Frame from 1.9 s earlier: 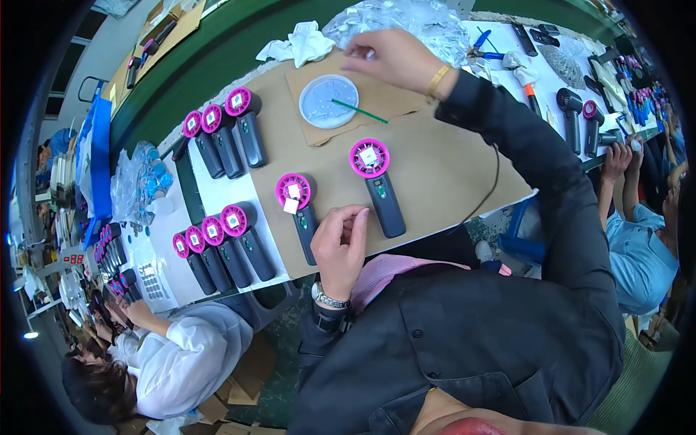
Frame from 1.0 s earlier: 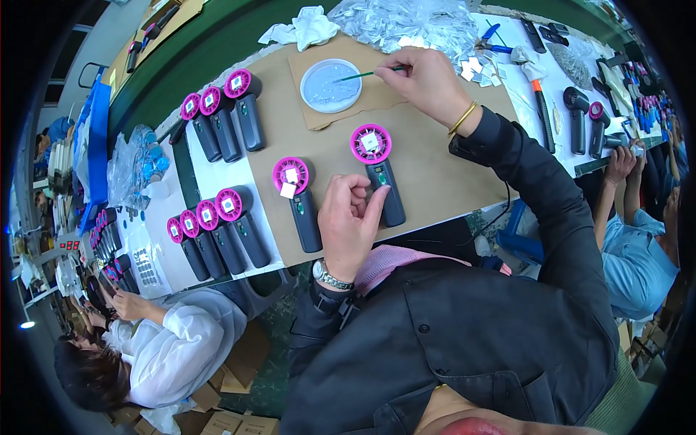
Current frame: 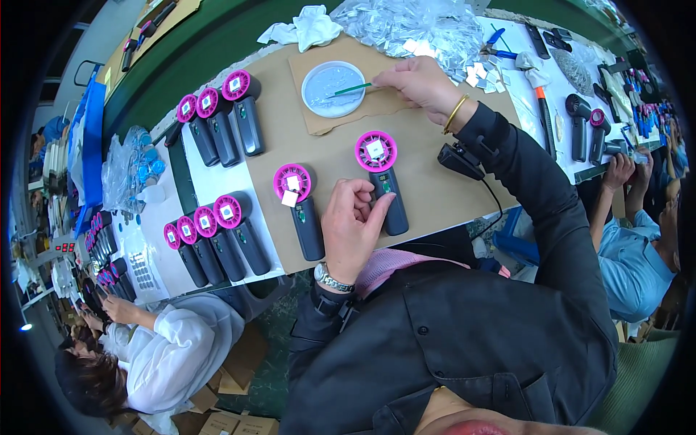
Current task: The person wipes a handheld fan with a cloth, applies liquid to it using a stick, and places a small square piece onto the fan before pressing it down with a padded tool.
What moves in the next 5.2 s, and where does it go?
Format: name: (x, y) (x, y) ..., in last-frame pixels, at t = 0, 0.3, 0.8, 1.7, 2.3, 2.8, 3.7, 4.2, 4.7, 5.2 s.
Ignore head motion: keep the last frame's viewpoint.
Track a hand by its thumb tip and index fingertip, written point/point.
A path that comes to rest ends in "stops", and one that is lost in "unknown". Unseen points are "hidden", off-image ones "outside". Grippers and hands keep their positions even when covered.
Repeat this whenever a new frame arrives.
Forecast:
green applicator stick: (361, 87) (358, 74) (374, 71) (378, 71) (407, 95) (411, 148) (403, 160) (412, 166) (413, 170) (403, 98)
left hand: (390, 198)/(369, 191) (384, 192)/(363, 183) (380, 162)/(372, 145) (375, 173)/(382, 156) (370, 176)/(373, 165) (372, 178)/(373, 169) (370, 179)/(371, 170) (369, 175)/(366, 169) (369, 173)/(364, 168) (323, 193)/(303, 185)
right hand: (375, 79)/(380, 87) (380, 70)/(383, 79) (400, 68)/(398, 77) (404, 69)/(411, 81) (449, 94)/(438, 104) (442, 155)/(441, 144) (447, 172)/(431, 163) (450, 176)/(441, 166) (456, 183)/(443, 179) (440, 105)/(437, 101)

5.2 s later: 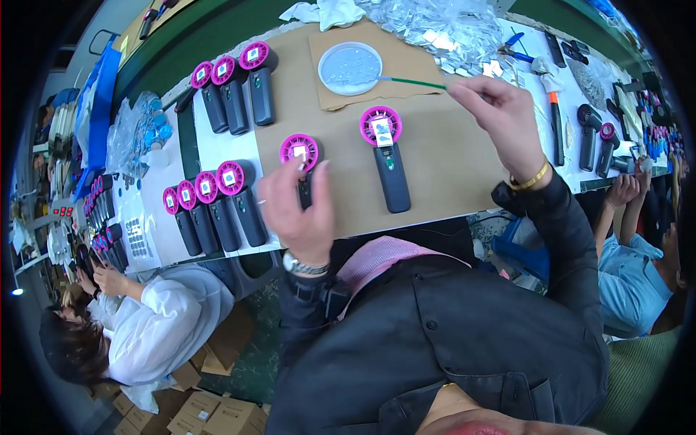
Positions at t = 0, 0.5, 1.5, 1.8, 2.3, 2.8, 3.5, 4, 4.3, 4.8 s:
green applicator stick: (419, 83) (391, 71) (380, 46) (397, 59) (396, 52) (384, 49) (337, 146) (324, 164) (325, 163) (330, 172)
left hand: (329, 167)/(309, 156) (305, 172)/(288, 156) (309, 172)/(302, 156) (310, 175)/(301, 157) (303, 178)/(301, 158) (302, 179)/(302, 165) (304, 180)/(300, 170) (304, 178)/(298, 171) stops
right hand: (454, 92)/(452, 90) (408, 63)/(412, 70) (407, 52)/(418, 61) (420, 61)/(426, 66) (422, 54)/(425, 59) (421, 51)/(424, 57) (367, 150)/(364, 137) (372, 183)/(344, 175) (376, 180)/(350, 169) (380, 184)/(357, 176)

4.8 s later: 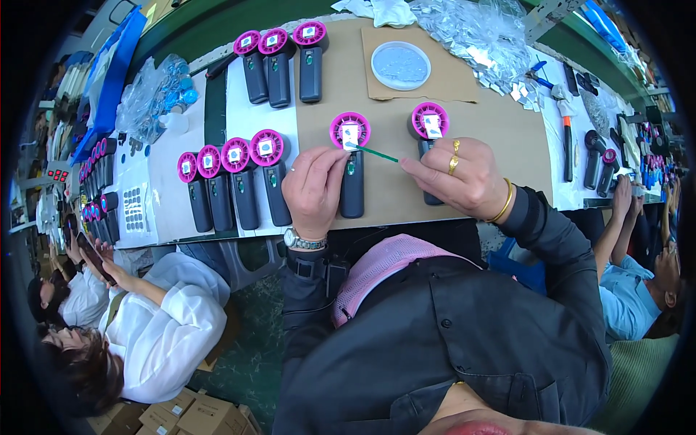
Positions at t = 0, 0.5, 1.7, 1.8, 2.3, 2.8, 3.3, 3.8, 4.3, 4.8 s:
green applicator stick: (381, 154) (386, 157) (423, 80) stops
small square metal piece: hidden hidden hidden (514, 98) (522, 101) (467, 121) (432, 120) stops
left hand: (343, 158)/(338, 151) (342, 158)/(336, 152) (405, 178)/(401, 153) (402, 177)/(395, 152) (400, 160)/(381, 125) (434, 162)/(396, 111) (436, 149)/(402, 101) (433, 147)/(399, 101) (432, 146)/(402, 102) (439, 149)/(410, 105)
right hand: (426, 174)/(411, 161) (434, 180)/(415, 167) (513, 101)/(515, 95) (511, 103)/(513, 95) (512, 105)/(510, 101) (468, 121)/(464, 112) (430, 115)/(427, 110) (430, 119)/(429, 113) (426, 119)/(433, 113) (464, 88)/(469, 86)

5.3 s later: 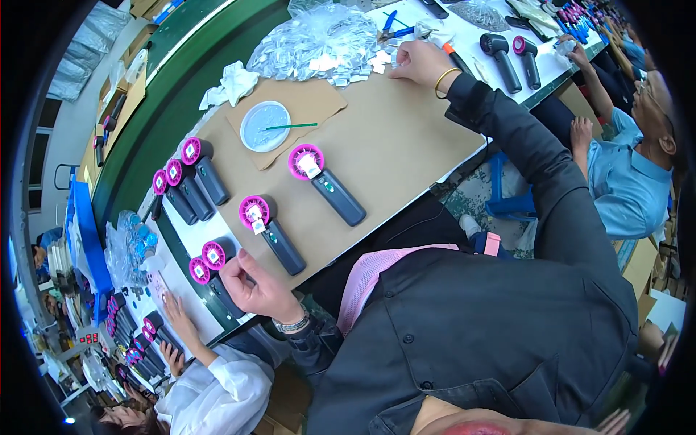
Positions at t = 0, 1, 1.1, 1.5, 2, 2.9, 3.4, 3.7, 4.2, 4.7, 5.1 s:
small square metal piece: (391, 72) (254, 214) (253, 213) (256, 213) (262, 207) hidden hidden hidden hidden (253, 217) hidden
left hand: (248, 252)/(244, 257) (280, 216)/(227, 214) (280, 215)/(228, 213) (280, 212)/(228, 211) (279, 213)/(230, 209) (304, 193)/(267, 170) (314, 179)/(275, 147) (314, 178)/(273, 149) (313, 178)/(278, 151) (279, 221)/(237, 190) (270, 239)/(234, 213)
right hand: (392, 72)/(403, 66) (249, 204)/(247, 198) (249, 206)/(248, 199) (259, 206)/(255, 203) (267, 199)/(263, 187) (328, 168)/(327, 156) (317, 160)/(306, 153) (314, 159)/(306, 149) (319, 170)/(311, 161) (306, 187)/(299, 175) (277, 227)/(257, 215)

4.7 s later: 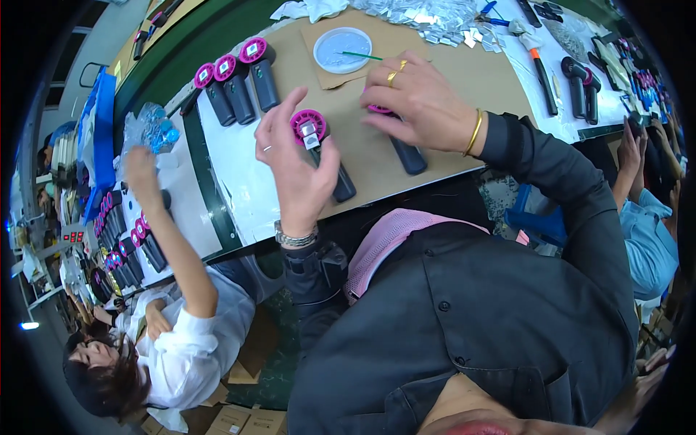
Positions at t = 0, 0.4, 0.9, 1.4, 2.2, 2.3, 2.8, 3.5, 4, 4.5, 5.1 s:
green applicator stick: (367, 55) (367, 55) (367, 55) (367, 55) (367, 55) (367, 55) (366, 54) (365, 52) (362, 51) (354, 41) (370, 28)
white square wired chip: (311, 141) (310, 144) (304, 132) (305, 128) (307, 126) stops
left hand: (333, 143)/(302, 96) (312, 161)/(284, 122) (315, 152)/(283, 115) (317, 148)/(280, 115) (320, 145)/(281, 115) (318, 147)/(280, 117) (320, 148)/(286, 121) (382, 129)/(362, 94) (385, 127)/(364, 93) (387, 124)/(366, 91) (391, 119)/(368, 86)
right hand: (375, 118)/(373, 103) (327, 150)/(312, 129) (318, 131)/(306, 125) (311, 126)/(305, 115) (317, 122)/(319, 115) (318, 130)/(319, 122) (337, 110)/(333, 97) (380, 53)/(390, 48) (380, 49)/(385, 54) (375, 42)/(375, 47) (398, 30)/(392, 31)

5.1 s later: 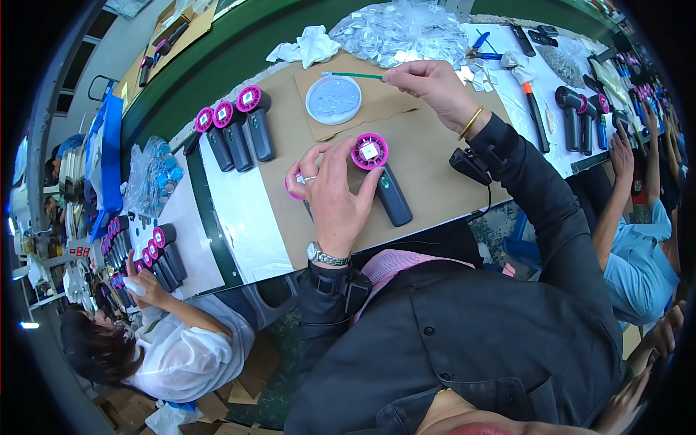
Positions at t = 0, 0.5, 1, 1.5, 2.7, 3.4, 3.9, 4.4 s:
green applicator stick: (360, 75) (388, 91) (409, 151) (402, 160) (387, 99) (367, 98) (355, 89) (358, 80)
left hand: (379, 171)/(356, 140) (377, 170)/(344, 136) (376, 171)/(343, 134) (376, 170)/(344, 135) (351, 178)/(320, 146) (324, 194)/(287, 169) (321, 192)/(286, 168) (318, 192)/(281, 169)
right hand: (387, 77)/(382, 77) (427, 96)/(417, 96) (437, 159)/(437, 153) (443, 177)/(428, 164) (409, 101)/(410, 103) (380, 95)/(387, 102) (372, 90)/(384, 98) (381, 80)/(389, 86)

